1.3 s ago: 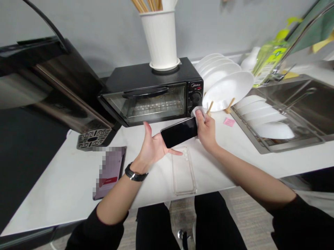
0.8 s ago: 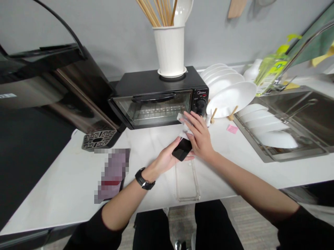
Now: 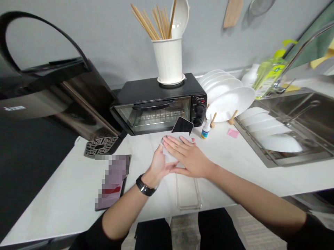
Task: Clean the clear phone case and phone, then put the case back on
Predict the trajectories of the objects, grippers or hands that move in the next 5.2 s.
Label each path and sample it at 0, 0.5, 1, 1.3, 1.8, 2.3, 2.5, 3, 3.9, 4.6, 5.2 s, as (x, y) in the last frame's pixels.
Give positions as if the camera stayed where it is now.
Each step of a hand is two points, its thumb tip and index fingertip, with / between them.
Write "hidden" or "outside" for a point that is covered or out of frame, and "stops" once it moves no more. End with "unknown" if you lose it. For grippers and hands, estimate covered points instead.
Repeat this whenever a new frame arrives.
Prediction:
pink smartphone: (177, 135) (184, 141) (177, 147) (173, 143) (179, 152) (177, 153) (176, 154) (182, 170) (182, 178) (158, 173) (174, 183)
white cleaning wipe: (173, 147) (173, 151) (180, 150) (175, 147) (178, 145) (178, 147) (177, 162) (181, 168) (190, 180) (212, 179) (196, 185)
clear phone case: (188, 189) (188, 189) (188, 189) (188, 189) (188, 189) (188, 189) (188, 189) (188, 189) (188, 189) (188, 189) (182, 186)
left hand: (168, 138)/(180, 136) (174, 145)/(182, 143) (176, 140)/(176, 141) (161, 132)/(177, 134) (166, 135)/(182, 136) unknown
right hand: (169, 173)/(165, 140) (170, 176)/(161, 147) (181, 159)/(170, 151) (171, 170)/(163, 151) (172, 160)/(171, 136) (171, 162)/(175, 138) (170, 193)/(166, 158) (176, 199)/(172, 160) (185, 215)/(173, 172) (218, 181)/(197, 170) (191, 194)/(186, 182)

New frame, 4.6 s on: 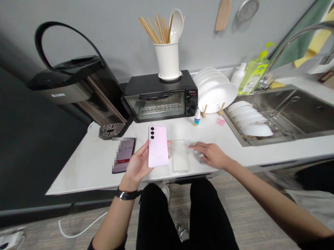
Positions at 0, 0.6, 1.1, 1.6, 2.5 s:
pink smartphone: (158, 146) (170, 156) (173, 156) (174, 155) (175, 152)
white cleaning wipe: (199, 154) (187, 158) (188, 153) (186, 147) (186, 145)
left hand: (151, 141)/(163, 137) (178, 158)/(172, 145) (181, 157)/(171, 144) (180, 153)/(171, 143) (177, 146)/(174, 139)
right hand: (203, 155)/(188, 148) (183, 164)/(180, 156) (183, 160)/(180, 146) (180, 146)/(177, 142) (180, 141)/(181, 139)

